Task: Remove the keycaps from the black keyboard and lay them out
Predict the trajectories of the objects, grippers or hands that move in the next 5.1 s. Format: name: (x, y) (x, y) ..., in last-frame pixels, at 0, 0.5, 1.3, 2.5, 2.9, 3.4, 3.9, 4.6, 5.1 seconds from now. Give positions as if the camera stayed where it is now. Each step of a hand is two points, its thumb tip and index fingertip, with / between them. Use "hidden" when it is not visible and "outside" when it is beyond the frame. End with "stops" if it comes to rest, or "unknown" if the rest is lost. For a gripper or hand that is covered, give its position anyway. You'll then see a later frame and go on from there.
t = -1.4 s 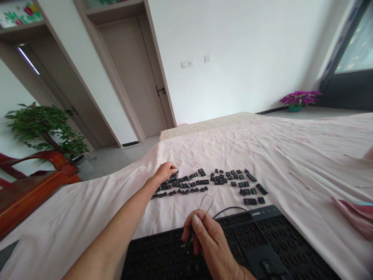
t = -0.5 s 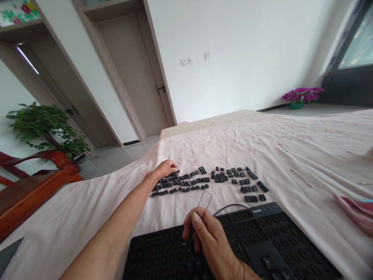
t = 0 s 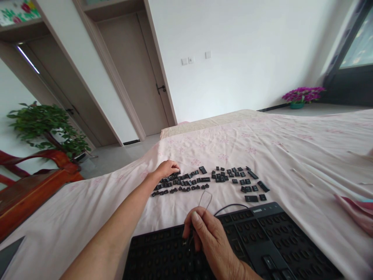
wire keycap puller: (196, 219) (199, 219) (183, 276) (206, 232) (204, 230) (203, 227) (201, 242) (197, 268) (222, 220)
left hand: (178, 171)/(179, 171) (176, 167)/(172, 174) outside/(180, 270) (176, 175)/(177, 174) (183, 168)/(182, 168) (182, 171)/(181, 169) (190, 230)/(194, 229) (200, 270)/(195, 266) (184, 205)/(188, 200)
right hand: (191, 210)/(185, 226) (195, 207)/(189, 222) (172, 274)/outside (197, 234)/(189, 244) (198, 236)/(190, 246) (200, 226)/(192, 236) (194, 255)/(191, 274) (195, 268)/outside (214, 222)/(202, 228)

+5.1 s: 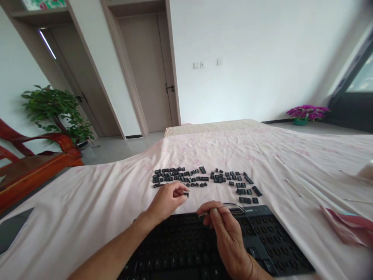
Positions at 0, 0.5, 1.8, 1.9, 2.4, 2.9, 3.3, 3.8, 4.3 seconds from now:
wire keycap puller: (219, 210) (212, 211) (199, 246) (198, 246) (204, 245) (207, 260) (212, 237) (219, 211) (222, 201)
black keycap: (186, 194) (186, 164) hidden hidden hidden hidden hidden hidden hidden
black keycap: hidden hidden hidden hidden hidden hidden hidden (203, 222) (205, 239)
left hand: (185, 197)/(189, 193) (187, 166)/(187, 165) (193, 234)/(197, 238) (193, 235)/(196, 240) (202, 241)/(200, 243) (202, 241)/(203, 239) (203, 239)/(202, 241) (205, 243)/(207, 225) (202, 240)/(209, 239)
right hand: (212, 210)/(201, 214) (206, 209)/(197, 218) (194, 250)/(194, 264) (192, 251)/(194, 264) (205, 248)/(201, 262) (207, 269)/(202, 271) (212, 242)/(202, 252) (222, 203)/(213, 211) (226, 191)/(217, 199)

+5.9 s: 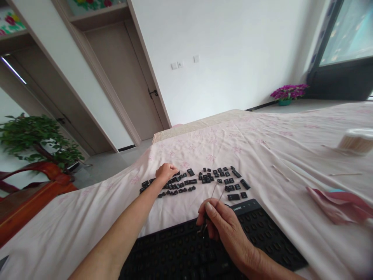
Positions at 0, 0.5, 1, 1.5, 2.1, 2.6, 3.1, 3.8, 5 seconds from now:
wire keycap puller: (209, 208) (206, 229) (194, 252) (189, 264) (205, 279) (209, 224) (211, 221) (212, 221) (207, 257)
left hand: (178, 172)/(178, 172) (184, 206)/(189, 205) (188, 260)/(190, 265) (197, 262)/(192, 265) (193, 255)/(194, 251) (175, 172)/(178, 170) (181, 170)/(180, 171) (180, 173)/(180, 175) (205, 263)/(200, 263)
right hand: (205, 203)/(199, 216) (201, 221)/(196, 234) (188, 252)/(186, 270) (186, 269)/outside (194, 268)/(183, 276) (202, 226)/(192, 237) (202, 222)/(195, 234) (205, 218)/(201, 232) (203, 259)/(204, 276)

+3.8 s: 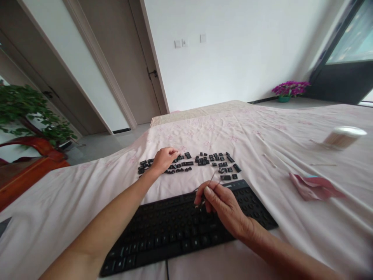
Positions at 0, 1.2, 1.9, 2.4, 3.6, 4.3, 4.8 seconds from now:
wire keycap puller: (209, 191) (203, 217) (219, 220) (215, 184) (206, 200) (209, 208) (212, 186)
left hand: (180, 154)/(179, 156) (199, 224)/(194, 224) (196, 213)/(198, 205) (180, 152)/(181, 151) (192, 191)/(196, 190) (204, 218)/(201, 218) (189, 184)/(191, 181)
right hand: (203, 188)/(198, 200) (199, 218)/(199, 230) (206, 215)/(194, 216) (213, 179)/(204, 185) (201, 200)/(200, 216) (205, 209)/(203, 223) (218, 184)/(208, 188)

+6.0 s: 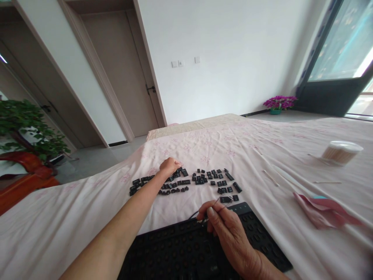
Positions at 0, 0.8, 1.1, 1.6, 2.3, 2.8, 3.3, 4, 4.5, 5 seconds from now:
wire keycap puller: (210, 212) (149, 246) outside outside outside outside outside outside outside (134, 248)
wide black keycap: hidden hidden hidden hidden hidden outside outside outside outside (71, 263)
left hand: (181, 166)/(180, 168) (85, 267)/(99, 257) outside outside outside outside outside outside outside (69, 268)/(83, 258)
right hand: (208, 207)/(200, 215) (141, 250)/(142, 249) outside outside outside outside outside outside outside (121, 250)/(123, 254)

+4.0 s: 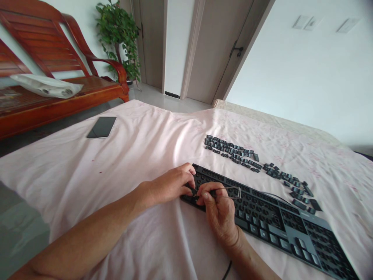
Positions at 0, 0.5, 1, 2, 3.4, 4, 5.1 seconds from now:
wire keycap puller: (216, 193) (217, 190) (254, 186) (266, 191) (257, 190) (225, 186) (233, 190)
wide black keycap: (192, 191) (197, 181) (197, 162) (216, 136) (213, 134) stops
left hand: (192, 192)/(194, 191) (199, 186)/(193, 181) (198, 165)/(195, 164) (217, 136)/(216, 136) (211, 153)/(211, 155) (203, 165)/(204, 169) (205, 183)/(208, 183)
right hand: (204, 191)/(200, 193) (213, 184)/(205, 186) (244, 180)/(238, 183) (265, 187)/(250, 191) (249, 188)/(240, 188) (217, 184)/(209, 189) (228, 184)/(216, 183)

